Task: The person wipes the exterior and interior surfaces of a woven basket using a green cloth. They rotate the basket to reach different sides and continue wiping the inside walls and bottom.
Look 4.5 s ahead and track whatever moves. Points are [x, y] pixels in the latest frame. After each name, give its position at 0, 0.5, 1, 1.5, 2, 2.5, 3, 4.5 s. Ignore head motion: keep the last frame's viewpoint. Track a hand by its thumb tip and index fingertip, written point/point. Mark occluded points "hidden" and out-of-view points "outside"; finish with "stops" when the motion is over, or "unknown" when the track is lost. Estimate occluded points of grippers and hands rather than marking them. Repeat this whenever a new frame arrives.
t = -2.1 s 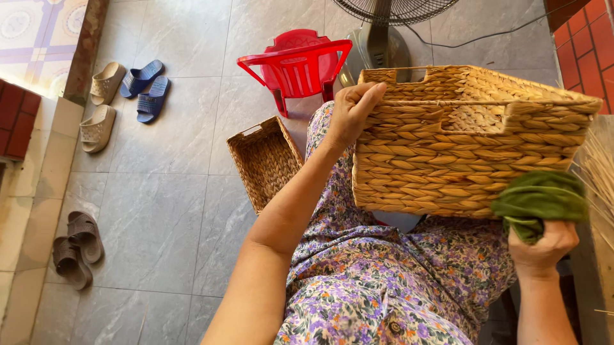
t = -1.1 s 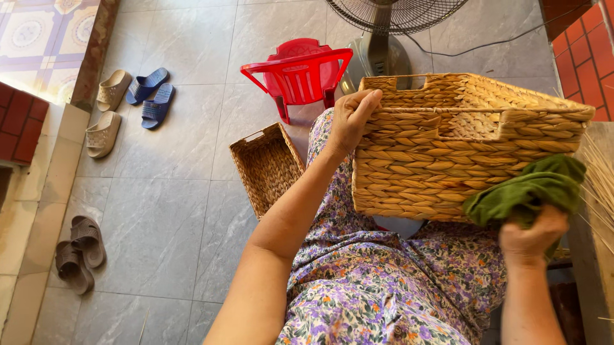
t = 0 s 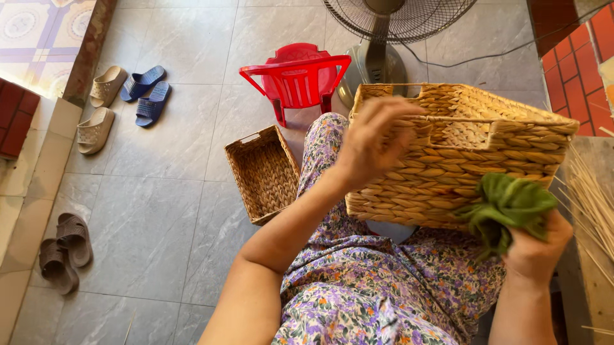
large woven basket: [455, 155] [454, 154] [454, 154] [449, 158] [451, 161] [443, 152] [451, 157] [434, 151]
green cloth: [508, 208] [491, 236] [463, 192] [499, 169] [370, 159] [503, 193] [369, 190] [452, 194]
left hand: [411, 133]/[418, 108] [461, 218]/[474, 204] [469, 176]/[487, 155] [387, 101]/[383, 110] [376, 94]/[374, 116] [390, 95]/[385, 106] [386, 95]/[387, 93] [393, 90]/[391, 98]
right hand: [507, 211]/[517, 201] [504, 247]/[521, 207] [450, 204]/[468, 187] [455, 190]/[484, 163] [357, 196]/[351, 167] [516, 204]/[519, 190] [374, 211]/[355, 194] [449, 195]/[441, 175]

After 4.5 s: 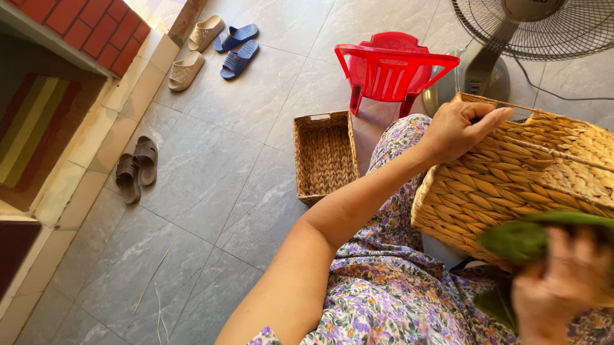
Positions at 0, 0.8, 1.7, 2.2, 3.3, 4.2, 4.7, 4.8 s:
large woven basket: [528, 192] [540, 197] [544, 197] [541, 197] [551, 202] stops
green cloth: [537, 244] [576, 264] [605, 259] [454, 212] [493, 171] outside [466, 190] [488, 194]
left hand: [508, 113]/[498, 120] [509, 120]/[500, 126] [488, 110]/[465, 129] [481, 107]/[465, 126] [477, 108]/[462, 128] [481, 112]/[463, 132] [473, 115]/[457, 132] [476, 116]/[459, 133]
right hand: [531, 243]/[533, 221] [606, 284]/[611, 263] [602, 241]/outside [421, 210]/[419, 190] [445, 178]/[466, 151] outside [425, 204]/[424, 182] [460, 214]/[452, 192]

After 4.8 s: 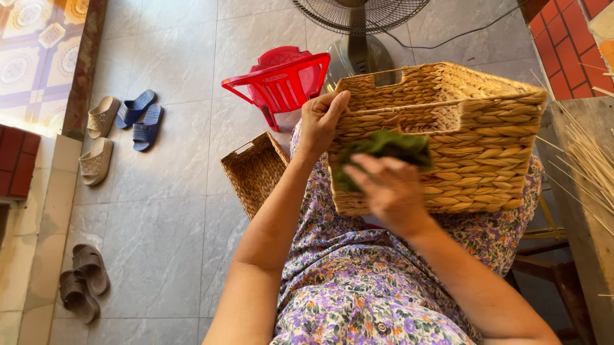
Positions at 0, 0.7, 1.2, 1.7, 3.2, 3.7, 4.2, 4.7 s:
green cloth: [384, 155] [396, 185] [437, 193] [411, 181] [465, 154] [441, 172] [431, 190] [419, 184]
right hand: [373, 182]/[354, 167] [362, 209]/[363, 185] [431, 213]/[418, 197] [384, 206]/[375, 187] [462, 163]/[462, 143] [401, 188]/[419, 162] [419, 205]/[416, 189] [387, 204]/[379, 183]

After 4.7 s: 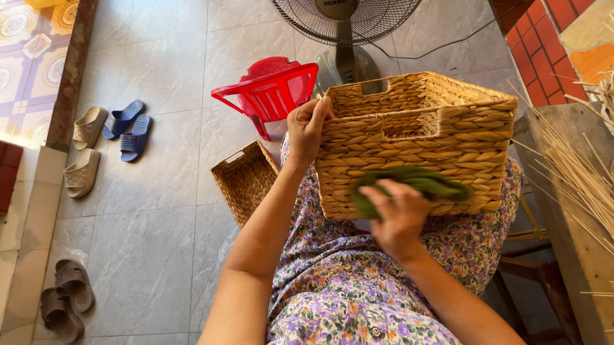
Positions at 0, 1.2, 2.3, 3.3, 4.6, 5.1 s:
green cloth: [405, 189] [350, 160] [406, 160] [354, 187] [367, 188] [502, 179]
left hand: [325, 99]/[330, 119] [321, 101]/[327, 119] [321, 101]/[327, 120] [326, 100]/[331, 119] [328, 102]/[331, 119] [425, 122]/[417, 119]
right hand: [375, 209]/[366, 189] [323, 193]/[308, 169] [361, 193]/[354, 169] [343, 221]/[330, 197] [358, 225]/[337, 203] [492, 195]/[496, 176]

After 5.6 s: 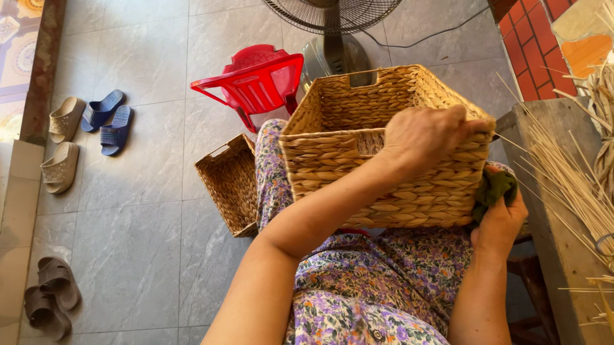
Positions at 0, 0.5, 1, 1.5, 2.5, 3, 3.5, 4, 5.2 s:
large woven basket: [386, 149] [378, 141] [412, 142] [409, 156] [411, 156] [406, 157] [402, 161] [406, 157] [407, 155]
green cloth: [493, 190] [525, 197] [529, 212] [536, 248] [380, 132] [555, 164] [526, 170] [456, 151] [351, 131]
left hand: [482, 125]/[450, 126] [290, 60]/[296, 88] [279, 69]/[295, 82] [301, 93]/[304, 103] [295, 94]/[301, 103] [296, 92]/[301, 103] [294, 90]/[300, 102] [293, 87]/[298, 97] [310, 84]/[302, 93]
right hand: [495, 180]/[492, 172] [547, 183]/[544, 174] [561, 200]/[554, 184] [552, 230]/[545, 223] [369, 155]/[351, 131] [553, 177]/[567, 159] [528, 189]/[550, 173] [413, 171]/[410, 152] [331, 162]/[321, 137]

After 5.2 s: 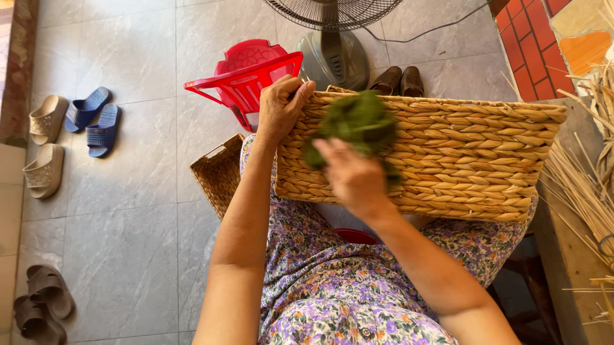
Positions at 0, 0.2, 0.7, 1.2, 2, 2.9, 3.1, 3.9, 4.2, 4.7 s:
green cloth: [355, 132] [339, 118] [498, 136] [342, 122] [388, 153] [482, 158] [398, 171] [492, 166] [506, 172] [348, 161]
right hand: [334, 164]/[324, 139] [330, 154]/[312, 132] [486, 144]/[503, 126] [335, 164]/[327, 139] [345, 192]/[345, 175] [445, 192]/[449, 178] [352, 195]/[347, 177] [462, 189]/[467, 171] [449, 182]/[460, 165] [305, 181]/[294, 155]

